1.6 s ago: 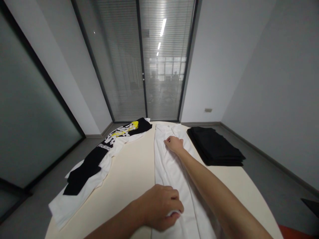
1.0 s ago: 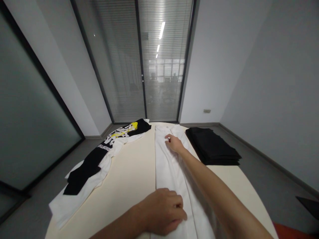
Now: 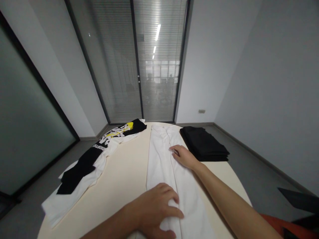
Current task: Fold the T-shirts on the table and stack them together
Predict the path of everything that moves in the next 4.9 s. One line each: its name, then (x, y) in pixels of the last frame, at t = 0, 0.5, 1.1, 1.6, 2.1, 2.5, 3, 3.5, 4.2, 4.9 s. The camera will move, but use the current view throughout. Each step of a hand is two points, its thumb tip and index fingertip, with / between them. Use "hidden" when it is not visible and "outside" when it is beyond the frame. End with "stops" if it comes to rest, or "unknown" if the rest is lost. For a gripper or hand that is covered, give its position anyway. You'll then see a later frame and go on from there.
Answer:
plain white T-shirt: (170, 174) (170, 180) (169, 178) (169, 178) (169, 178) (167, 178) (167, 177) (166, 178) (165, 177) (166, 167)
left hand: outside/(183, 220) outside (184, 235)/(184, 233) outside/(184, 237) outside/(186, 237) (175, 229)/(190, 212) (183, 238)/(181, 235) outside/(178, 236) (181, 231)/(186, 214) (168, 204)/(175, 182)
right hand: (174, 154)/(170, 150) (172, 157)/(169, 156) (173, 145)/(169, 147) (171, 143)/(168, 144) (169, 141)/(167, 140) (170, 145)/(170, 143) (171, 146)/(169, 146) (170, 145)/(168, 144) (171, 144)/(168, 141) (172, 133)/(170, 131)

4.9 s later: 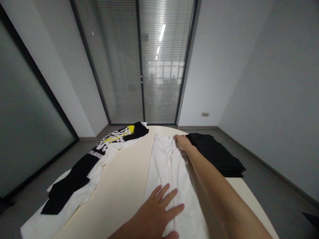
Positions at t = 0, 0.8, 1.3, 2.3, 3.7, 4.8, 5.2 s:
plain white T-shirt: (170, 183) (169, 182) (172, 186) (166, 172) (170, 187) (169, 185) (168, 178)
left hand: outside/(183, 207) outside/(184, 203) outside/(186, 204) outside/(183, 200) outside (161, 221)/(165, 183) (156, 193)/(153, 174)

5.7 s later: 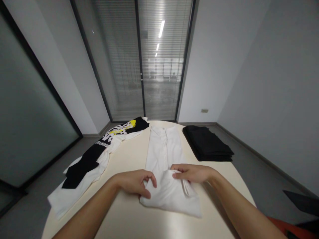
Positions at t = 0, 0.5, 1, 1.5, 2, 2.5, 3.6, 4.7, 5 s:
plain white T-shirt: (167, 169) (166, 165) (168, 179) (168, 179) (170, 184) (170, 191) (170, 189) (169, 178) (169, 179)
left hand: (150, 200)/(155, 187) (153, 170)/(156, 163) (154, 179)/(157, 176) (153, 174)/(157, 168) (154, 168)/(158, 163) (154, 173)/(157, 175) (152, 166)/(154, 154) (151, 151)/(147, 138) (149, 152)/(145, 140)
right hand: (172, 176)/(172, 179) (170, 159)/(170, 160) (172, 167)/(172, 169) (170, 167)/(170, 166) (173, 161)/(171, 160) (178, 171)/(175, 171) (183, 157)/(180, 159) (181, 144)/(181, 139) (181, 145)/(184, 137)

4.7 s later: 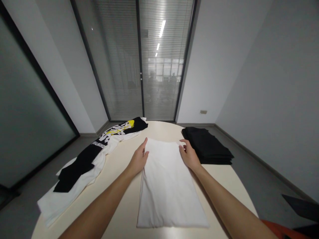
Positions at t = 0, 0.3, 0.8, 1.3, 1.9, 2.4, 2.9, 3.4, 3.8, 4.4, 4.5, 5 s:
plain white T-shirt: (167, 182) (167, 182) (167, 183) (167, 180) (166, 179) (164, 172) (164, 171) (164, 172) (164, 172) (161, 184) (162, 192) (162, 198)
left hand: (149, 153)/(145, 139) (147, 154)/(143, 141) (147, 158)/(146, 153) unknown
right hand: (180, 146)/(180, 141) (180, 147)/(183, 139) (181, 153)/(178, 151) (181, 155)/(177, 151) (176, 158)/(175, 152) (172, 160)/(173, 153) (175, 195)/(166, 170) (176, 175)/(175, 169) (173, 181)/(173, 175) (172, 228)/(168, 224) outside (177, 157)/(176, 154)

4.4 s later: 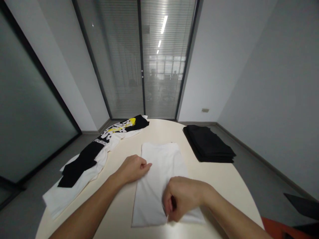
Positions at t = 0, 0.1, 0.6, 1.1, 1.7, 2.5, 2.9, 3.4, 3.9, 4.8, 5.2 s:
plain white T-shirt: (162, 181) (163, 189) (164, 195) (163, 195) (163, 196) (163, 194) (163, 194) (164, 194) (162, 184) (161, 173) (162, 181)
left hand: (150, 163)/(143, 172) (148, 161)/(142, 170) (142, 156)/(144, 153) (142, 158)/(144, 154) (142, 159)/(144, 153) (141, 155)/(140, 148) (141, 156)/(142, 151) (143, 155)/(142, 153) (144, 148)/(140, 146) (144, 145)/(141, 143) (140, 174)/(141, 170)
right hand: (173, 223)/(169, 219) outside (179, 155)/(177, 151) (178, 158)/(178, 156) (177, 159)/(179, 159) (178, 153)/(178, 151) (178, 153)/(178, 151) (177, 152)/(178, 150) (178, 146)/(179, 141) (181, 145)/(180, 143) (187, 168)/(183, 166)

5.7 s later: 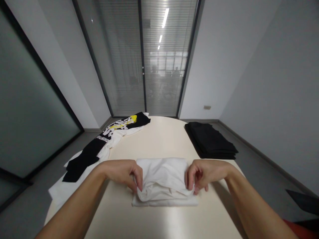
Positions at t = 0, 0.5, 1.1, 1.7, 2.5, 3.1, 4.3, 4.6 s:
plain white T-shirt: (164, 181) (164, 181) (165, 162) (164, 162) (162, 162) (161, 162) (166, 161) (167, 161)
left hand: (139, 195)/(142, 193) (144, 163)/(144, 157) (147, 154)/(147, 146) (147, 165)/(150, 164) (145, 157)/(151, 156) (148, 154)/(148, 154) (158, 164)/(159, 161) (163, 176)/(167, 171)
right hand: (196, 193)/(189, 191) (182, 158)/(184, 161) (182, 147)/(182, 146) (178, 165)/(175, 163) (169, 166)/(167, 166) (161, 163)/(160, 157) (162, 147)/(158, 138) (161, 146)/(158, 137)

